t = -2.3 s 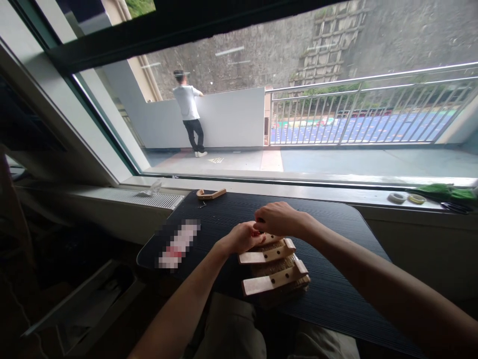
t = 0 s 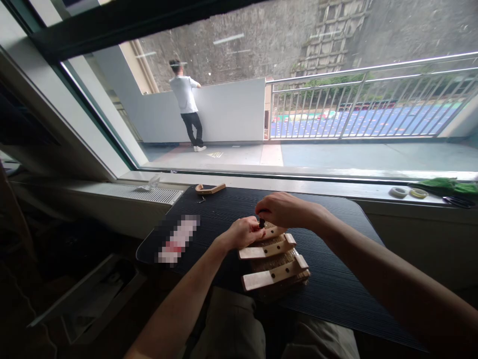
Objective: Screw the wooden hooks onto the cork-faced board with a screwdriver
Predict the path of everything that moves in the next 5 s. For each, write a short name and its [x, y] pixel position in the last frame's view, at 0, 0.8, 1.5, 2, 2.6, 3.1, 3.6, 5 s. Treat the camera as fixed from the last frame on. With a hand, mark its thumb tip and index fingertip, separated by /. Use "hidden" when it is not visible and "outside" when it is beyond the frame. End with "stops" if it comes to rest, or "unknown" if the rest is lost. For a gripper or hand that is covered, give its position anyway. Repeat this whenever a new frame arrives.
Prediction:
black-handled screwdriver: [261, 220] [263, 215] [276, 225] [266, 214] [322, 213] [330, 250] hidden [278, 211]
cork-faced board with wooden hooks: [273, 259] [274, 259] [276, 272] [275, 265] [276, 265] [279, 258] [277, 257] [280, 253]
left hand: [266, 232]/[259, 238] [261, 231]/[262, 233] [258, 238]/[263, 228] [255, 239]/[262, 231] [263, 240]/[267, 231] [269, 294]/[251, 238] [258, 276]/[251, 239] [270, 283]/[253, 234]
right hand: [262, 214]/[262, 220] [257, 208]/[265, 212] [272, 224]/[274, 230] [272, 203]/[271, 210] [324, 229]/[317, 218] [315, 256]/[311, 251] [265, 314]/[258, 326] [277, 197]/[279, 208]

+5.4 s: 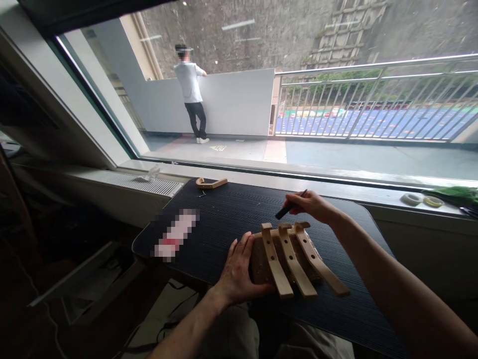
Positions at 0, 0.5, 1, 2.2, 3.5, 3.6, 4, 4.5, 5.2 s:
black-handled screwdriver: [288, 207] [306, 224] [276, 247] hidden [271, 247] [273, 248] [277, 247] [273, 249] [275, 243]
left hand: [270, 288]/[255, 235] [274, 291]/[255, 234] [267, 279]/[263, 255] [271, 275]/[269, 268] [268, 271]/[271, 267] [269, 271]/[271, 267] [276, 280]/[272, 267] [277, 278]/[274, 266] [283, 290]/[275, 271]
right hand: [283, 196]/[284, 208] [283, 206]/[294, 224] [289, 250]/[284, 256] unknown

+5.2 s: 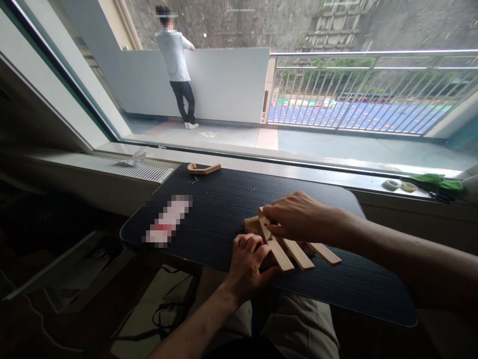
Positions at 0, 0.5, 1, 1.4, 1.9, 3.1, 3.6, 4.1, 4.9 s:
left hand: [281, 267]/[272, 251] [275, 260]/[272, 251] stops
right hand: [272, 222]/[278, 223] [270, 215]/[280, 220] [272, 217]/[279, 220] [283, 224]/[284, 229] [282, 225]/[281, 225] [276, 218]/[279, 217] [269, 216]/[279, 220] [278, 219]/[285, 224] [272, 212]/[282, 217]

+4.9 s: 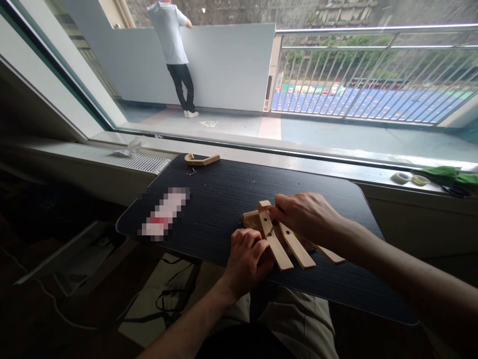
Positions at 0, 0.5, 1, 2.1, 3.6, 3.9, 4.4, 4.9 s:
right hand: [272, 208]/[282, 214] [276, 218]/[282, 223] [280, 220]/[282, 225] [273, 207]/[286, 215] [276, 212]/[282, 216] [276, 220]/[279, 223] [283, 223]/[283, 228] [282, 216]/[284, 215]

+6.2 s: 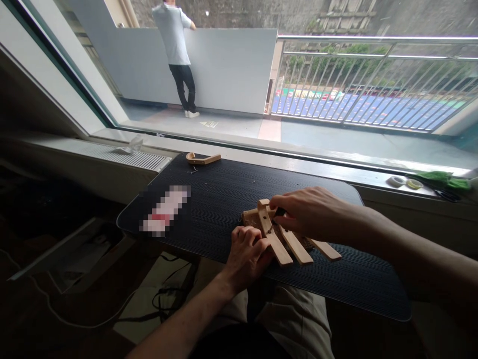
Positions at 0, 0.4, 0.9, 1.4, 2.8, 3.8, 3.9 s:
black-handled screwdriver: [279, 213] [285, 217] [291, 213] [284, 214] [273, 215] [270, 222] [270, 223]
right hand: [279, 213]/[284, 217] [285, 208]/[292, 216] [292, 211]/[292, 210] [284, 212]/[286, 214] [270, 217]/[273, 220] [271, 223]/[276, 221] [271, 221]/[277, 226]

